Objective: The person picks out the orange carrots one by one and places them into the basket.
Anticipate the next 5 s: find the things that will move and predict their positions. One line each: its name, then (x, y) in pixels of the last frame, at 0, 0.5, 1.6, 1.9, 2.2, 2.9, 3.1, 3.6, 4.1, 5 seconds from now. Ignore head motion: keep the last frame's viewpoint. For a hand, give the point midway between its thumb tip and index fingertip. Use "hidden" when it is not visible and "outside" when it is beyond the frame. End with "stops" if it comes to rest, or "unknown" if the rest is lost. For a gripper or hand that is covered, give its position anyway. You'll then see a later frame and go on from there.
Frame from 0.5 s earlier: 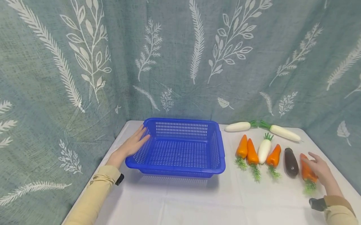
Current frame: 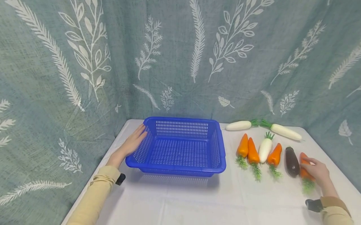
orange carrot with green leaves: (306, 168) (303, 167) (302, 166) (302, 164) (303, 163) (299, 156) (295, 155) (287, 152) (276, 150) (254, 147)
right hand: (294, 159) (292, 159) (292, 158) (292, 157) (292, 155) (289, 147) (283, 144) (277, 144) (262, 139) (241, 137)

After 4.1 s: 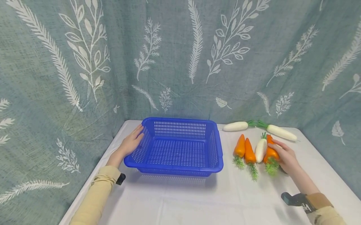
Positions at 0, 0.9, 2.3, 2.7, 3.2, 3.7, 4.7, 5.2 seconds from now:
orange carrot with green leaves: (271, 150) (250, 147) (220, 133) (213, 134) (203, 136) (197, 139) (193, 146) (193, 151)
right hand: (259, 140) (238, 137) (212, 126) (205, 127) (196, 129) (190, 131) (185, 139) (185, 145)

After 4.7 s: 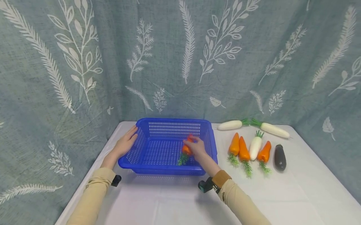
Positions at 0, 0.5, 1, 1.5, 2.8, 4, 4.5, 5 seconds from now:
orange carrot with green leaves: (188, 146) (188, 151) (188, 151) (184, 151) (178, 151) stops
right hand: (180, 138) (179, 144) (179, 145) (177, 149) (173, 148) (173, 142) (175, 136) (183, 133)

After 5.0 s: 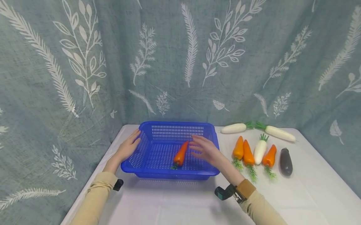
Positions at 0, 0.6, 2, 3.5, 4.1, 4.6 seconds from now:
right hand: (186, 137) (205, 132) unknown

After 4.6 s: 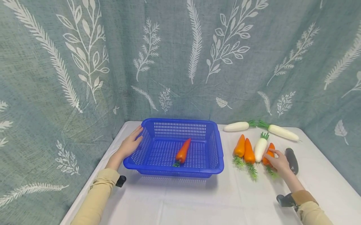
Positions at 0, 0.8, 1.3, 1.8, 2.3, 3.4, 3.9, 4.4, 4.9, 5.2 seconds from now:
orange carrot with green leaves: (269, 154) (269, 154) (269, 155) (270, 151) (274, 146) (272, 141) (266, 140) (256, 139) (248, 136) (243, 136)
right hand: (259, 152) (259, 152) (260, 151) (261, 149) (264, 142) (260, 136) (254, 136) (246, 135) (239, 132) (235, 132)

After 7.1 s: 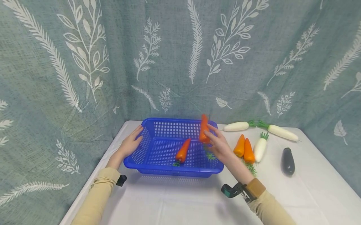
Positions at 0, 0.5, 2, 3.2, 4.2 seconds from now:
orange carrot with green leaves: (204, 130) (198, 133) (191, 150) (187, 154) (186, 154)
right hand: (199, 128) (192, 131) (183, 143) (181, 152) (181, 151)

